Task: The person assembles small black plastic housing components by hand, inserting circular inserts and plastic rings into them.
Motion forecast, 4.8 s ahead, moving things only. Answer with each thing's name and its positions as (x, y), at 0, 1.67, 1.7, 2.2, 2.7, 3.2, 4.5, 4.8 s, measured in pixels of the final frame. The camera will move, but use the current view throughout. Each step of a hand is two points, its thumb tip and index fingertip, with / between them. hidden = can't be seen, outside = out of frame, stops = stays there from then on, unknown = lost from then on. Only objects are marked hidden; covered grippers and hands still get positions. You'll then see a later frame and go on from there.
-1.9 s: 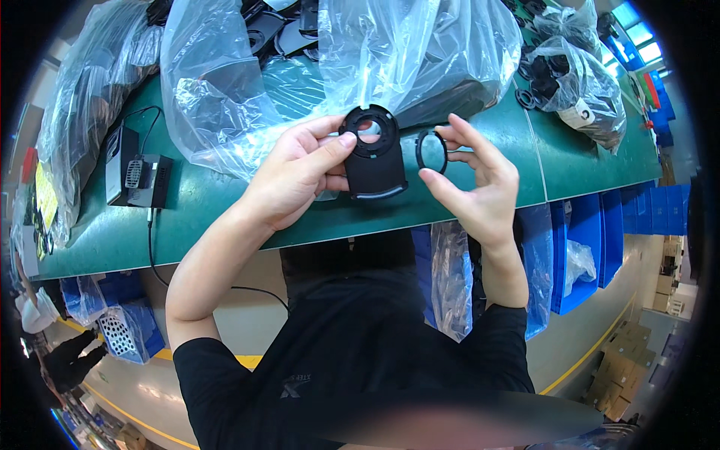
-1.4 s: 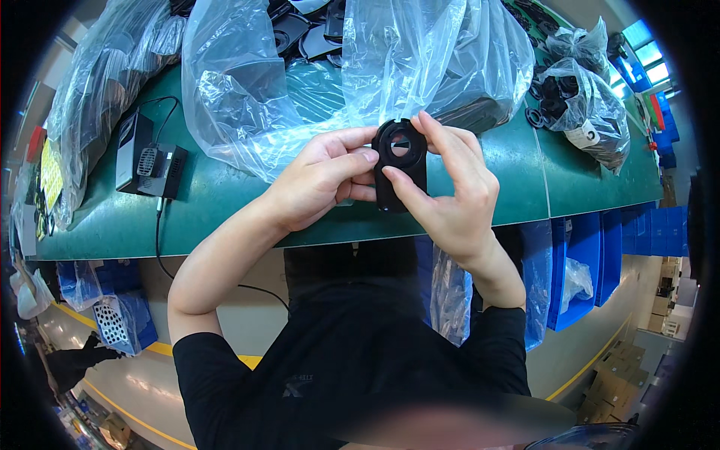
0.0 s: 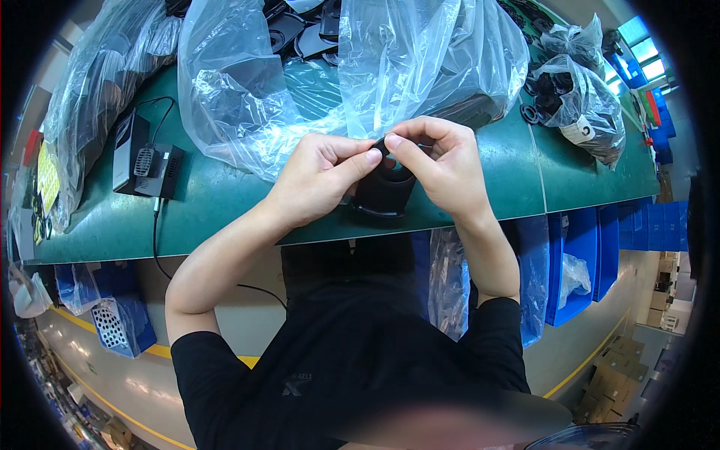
black plastic housing with round hole: (385, 180) (387, 176) (386, 179) (367, 193) (388, 184) (401, 171) (404, 163) (399, 180)
thin black C-shaped ring: (389, 162) (388, 158) (385, 162) (362, 173) (388, 163) (399, 153) (402, 146) (398, 161)
left hand: (377, 154)/(388, 157) (388, 172)/(394, 139) (388, 170)/(395, 140) (374, 161)/(376, 154) (378, 148)/(390, 142) (389, 162)/(395, 161) (389, 160)/(398, 151) (381, 147)/(396, 158)
right hand: (391, 142)/(387, 135) (411, 158)/(411, 139) (409, 159)/(408, 140) (388, 166)/(385, 160) (409, 151)/(402, 146) (423, 145)/(413, 134) (403, 159)/(398, 145) (405, 167)/(398, 153)

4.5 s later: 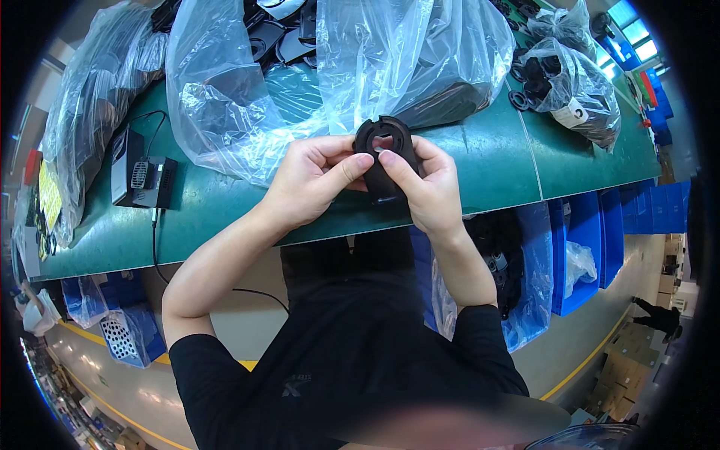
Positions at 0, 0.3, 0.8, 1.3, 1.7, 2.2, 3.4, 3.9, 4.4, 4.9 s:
black plastic housing with round hole: (386, 159) (383, 175) (385, 178) (408, 207) (477, 261) (484, 275) hidden hidden hidden hidden
thin black C-shaped ring: (382, 142) (380, 156) (381, 159) (408, 192) hidden hidden hidden hidden hidden hidden
large clear plastic bag of black parts: (335, 77) (335, 77) (335, 77) (335, 77) (335, 77) (335, 77) (335, 77) (330, 59) (314, 57) (307, 61)
left hand: (370, 157)/(380, 147) (361, 144)/(378, 154) (365, 150)/(379, 158) (364, 153)/(385, 156) (338, 140)/(358, 141) unknown
right hand: (384, 154)/(380, 140) (386, 162)/(380, 148) (404, 157)/(393, 143) (426, 200)/(422, 177) (483, 255)/(483, 249) (479, 276)/(492, 276) (473, 270)/(474, 268) (475, 250)/(476, 245) (453, 263)/(451, 254) (310, 134)/(299, 121)

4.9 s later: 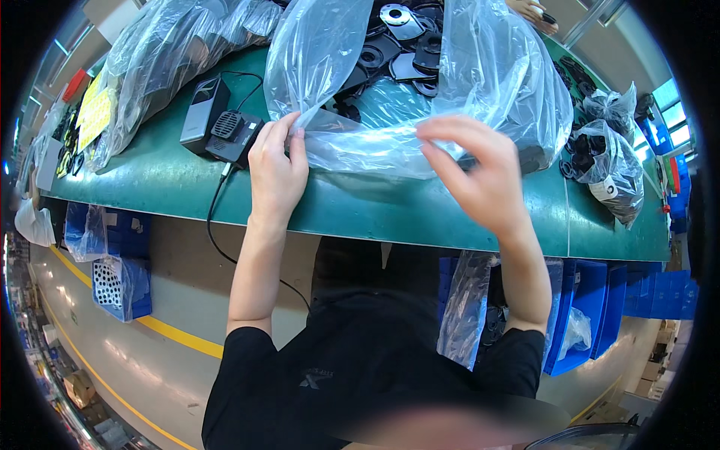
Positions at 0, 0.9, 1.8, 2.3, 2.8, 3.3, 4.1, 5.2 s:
large clear plastic bag of black parts: (413, 84) (403, 102) (409, 98) (419, 89) stops
black plastic housing with round hole: hidden (360, 121) (406, 97) (415, 163) (435, 153) (428, 142) (438, 160) (443, 164)
black circular insert disc: (568, 169) (568, 169) (568, 169) (568, 169) (568, 169) (556, 166) (533, 142) (449, 152)
left hand: (298, 128)/(298, 117) (318, 150)/(322, 140) (311, 152)/(302, 128) (373, 142)/(375, 94) (439, 143)/(435, 135) (419, 116)/(430, 117) (430, 132)/(442, 134) (438, 139)/(448, 139)
right hand: (434, 148)/(429, 134) (348, 140)/(361, 119) (427, 93)/(426, 84) (453, 153)/(446, 156) (520, 135)/(516, 121) (555, 166)/(558, 165) (557, 153)/(542, 143) (447, 177)/(455, 156)

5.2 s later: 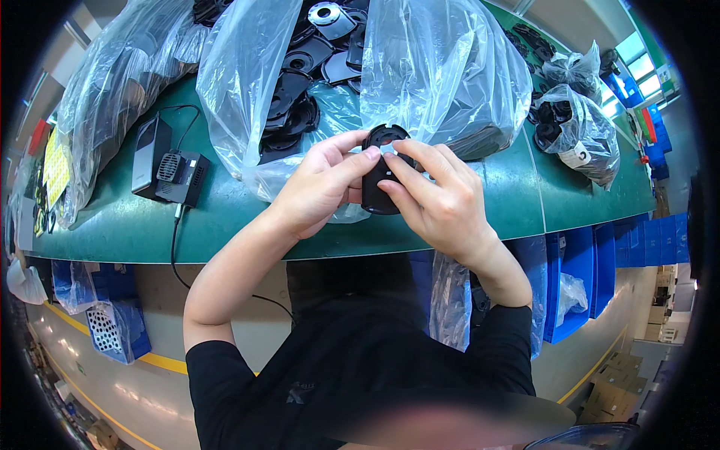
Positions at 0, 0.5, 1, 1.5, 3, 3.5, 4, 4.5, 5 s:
large clear plastic bag of black parts: (360, 92) (360, 92) (360, 92) (361, 73) (352, 66) (366, 98) stops
black plastic housing with round hole: (386, 169) (393, 178) (381, 169) (289, 97) (299, 110) (306, 114) (319, 122) (327, 125) (334, 129)
black circular insert disc: (391, 154) (396, 161) (382, 151) (277, 81) hidden hidden hidden hidden hidden
bunch of thin black rings: hidden hidden hidden hidden hidden hidden (306, 18) (323, 12) (450, 59)
left hand: (375, 144)/(389, 140) (383, 156)/(396, 148) (374, 146)/(384, 141) (270, 83)/(279, 73) (299, 100)/(300, 91) (304, 103)/(304, 95) (318, 109)/(318, 99) (328, 115)/(327, 103) (332, 119)/(333, 105)
right hand: (393, 181)/(397, 159) (415, 152)/(407, 134) (358, 81)/(355, 67) (384, 73)/(388, 67) (260, 4)/outside (289, 23)/(286, 20) (308, 18)/(306, 12) (336, 18)/(338, 8) (473, 79)/(478, 65)

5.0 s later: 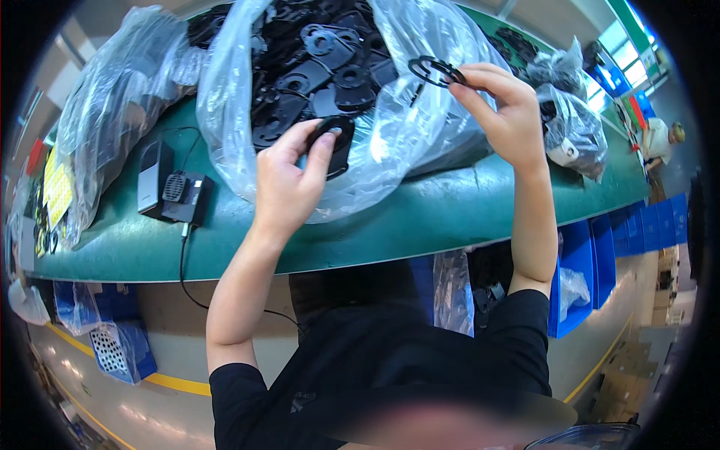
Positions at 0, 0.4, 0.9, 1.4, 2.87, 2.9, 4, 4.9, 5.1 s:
black plastic housing with round hole: (330, 146) (338, 161) (345, 171) (363, 188) (388, 197) (388, 198) (390, 201) (388, 211) (389, 209)
black circular insert disc: hidden (334, 143) (340, 153) (360, 168) (387, 179) (387, 179) (391, 185) (392, 200) (394, 198)
bunch of thin black rings: (433, 73) (508, 165) stops
thin black C-shaped ring: hidden hidden hidden (496, 171) (451, 191) (449, 189) (391, 184) (392, 195) (393, 194)
left hand: (327, 138)/(327, 124) (322, 146)/(328, 131) (329, 151)/(334, 139) (348, 162)/(357, 156) (374, 179)/(385, 166) (374, 179)/(386, 167) (380, 187)/(395, 178) (379, 196)/(390, 196) (383, 198)/(390, 195)
right hand: (456, 91)/(460, 77) (518, 179)/(522, 172) (511, 175)/(513, 165) (515, 175)/(511, 165) (451, 208)/(460, 164) (450, 208)/(460, 162) (396, 208)/(403, 165) (392, 184)/(386, 175) (395, 184)/(389, 173)

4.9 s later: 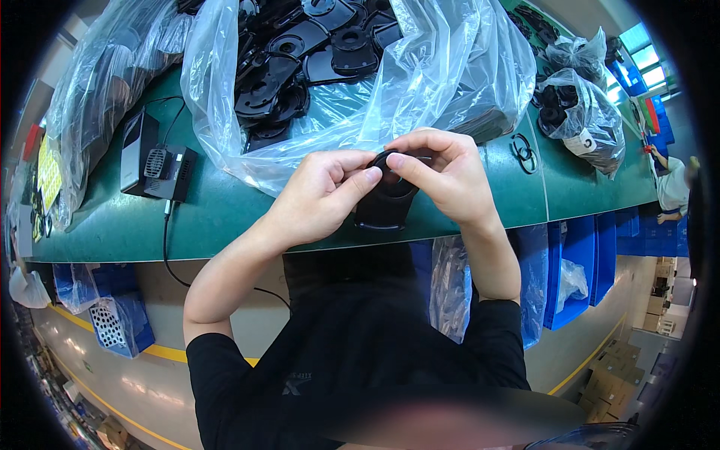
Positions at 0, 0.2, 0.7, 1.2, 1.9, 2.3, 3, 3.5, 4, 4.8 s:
black plastic housing with round hole: (387, 190) (389, 188) (385, 185) (385, 187) (380, 193) (383, 176) (389, 174) (383, 180) (380, 196) (379, 166)
black circular insert disc: (393, 178) (395, 176) (392, 172) (392, 174) (388, 180) (386, 157) (390, 155) (387, 163) (387, 182) (380, 149)
thin black C-shaped ring: (393, 172) (395, 172) (391, 168) (390, 170) (387, 176) (386, 157) (394, 155) (386, 162) (386, 177) (380, 150)
left hand: (378, 173)/(391, 173) (382, 176)/(391, 171) (379, 173)/(386, 150) (379, 174)/(387, 151) (375, 171)/(382, 154) (369, 152)/(379, 140) (365, 150)/(381, 139) (373, 161)/(383, 147) (371, 172)/(381, 160) (375, 171)/(376, 141)
right hand: (394, 160)/(387, 149) (397, 160)/(391, 147) (397, 157)/(391, 142) (395, 158)/(389, 144) (388, 160)/(387, 150) (387, 185)/(405, 132) (397, 177)/(414, 130) (392, 185)/(410, 141) (388, 158)/(383, 155) (395, 171)/(405, 131)

